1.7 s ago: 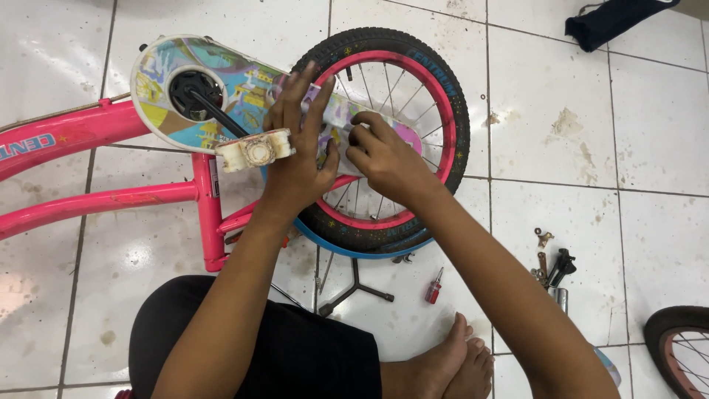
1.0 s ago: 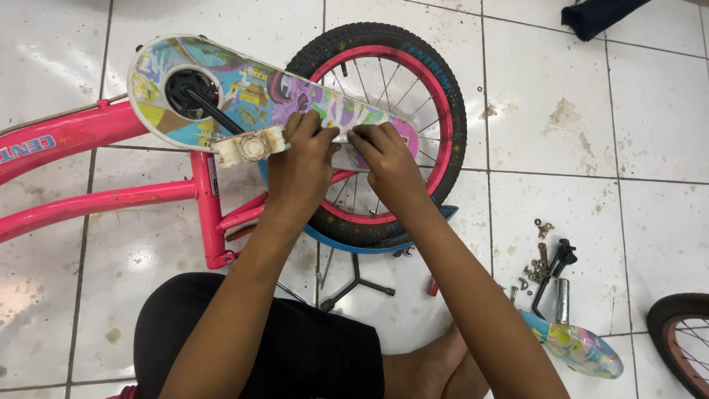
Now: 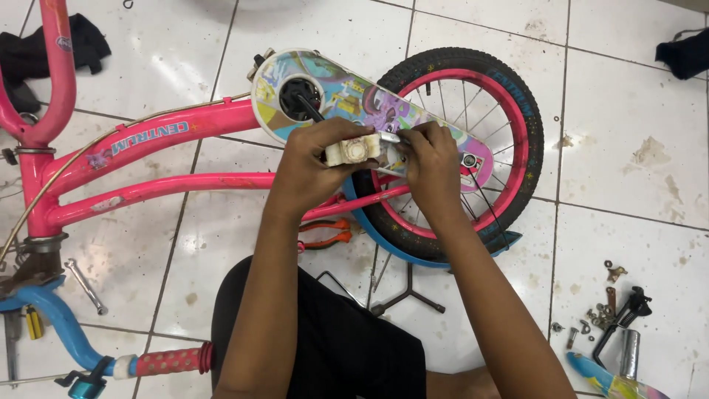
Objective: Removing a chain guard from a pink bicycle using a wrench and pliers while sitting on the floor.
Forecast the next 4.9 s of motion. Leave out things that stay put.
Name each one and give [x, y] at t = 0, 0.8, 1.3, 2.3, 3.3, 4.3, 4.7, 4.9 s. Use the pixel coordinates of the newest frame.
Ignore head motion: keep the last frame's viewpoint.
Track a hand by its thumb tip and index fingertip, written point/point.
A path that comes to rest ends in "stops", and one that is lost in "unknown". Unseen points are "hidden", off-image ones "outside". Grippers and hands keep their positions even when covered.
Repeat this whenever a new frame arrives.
silver wrench: [403, 141] [407, 134] [403, 130] [405, 151] [532, 178] [521, 95] [435, 95] [418, 116]
white pedal on black crank arm: [352, 151] [374, 128] [374, 120] [392, 80] [389, 100] stops
left hand: [377, 165]/[374, 133] [396, 129]/[389, 102] [391, 129]/[391, 91] [406, 92]/[404, 41] [413, 200]/[423, 181] [407, 197]/[416, 176] [383, 180]/[387, 146] [376, 170]/[361, 121]
right hand: [400, 141]/[398, 135] [406, 133]/[402, 132] [412, 137]/[402, 126] [403, 158]/[400, 143] [532, 181]/[527, 179] [506, 97]/[533, 70] [440, 111]/[424, 84] [431, 140]/[415, 111]

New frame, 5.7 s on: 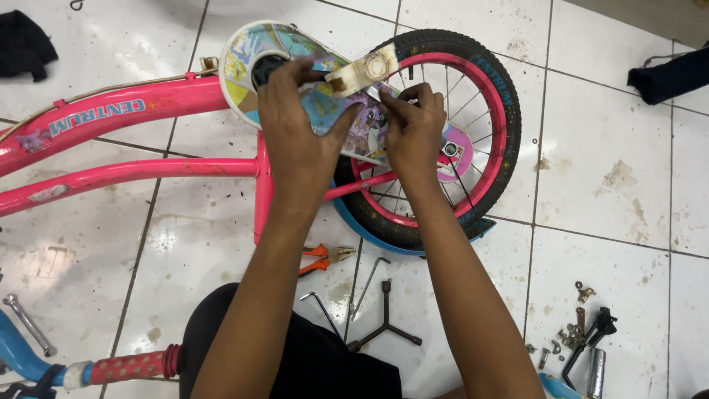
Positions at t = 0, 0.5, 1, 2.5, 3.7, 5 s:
silver wrench: [383, 101] [373, 140] [395, 180] [505, 121] [395, 107] [397, 191]
left hand: [361, 109]/[313, 58] [326, 71]/[317, 72] [361, 203]/[362, 192] [430, 216]/[429, 198] [386, 180]/[396, 146] [373, 212]/[379, 187]
right hand: [387, 106]/[380, 94] [379, 148]/[371, 137] [376, 196]/[375, 186] [498, 120]/[505, 111] [402, 133]/[391, 97] [387, 204]/[386, 181]

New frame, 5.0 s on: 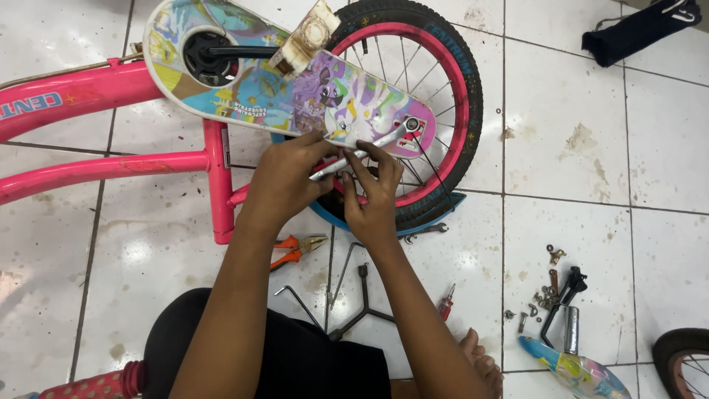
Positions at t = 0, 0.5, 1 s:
silver wrench: [354, 156] [382, 176] [439, 160]
left hand: [332, 181]/[336, 154] [370, 212]/[357, 208] [385, 214]/[379, 200]
right hand: [345, 170]/[342, 147] [374, 190]/[392, 175] [461, 184]/[447, 158]

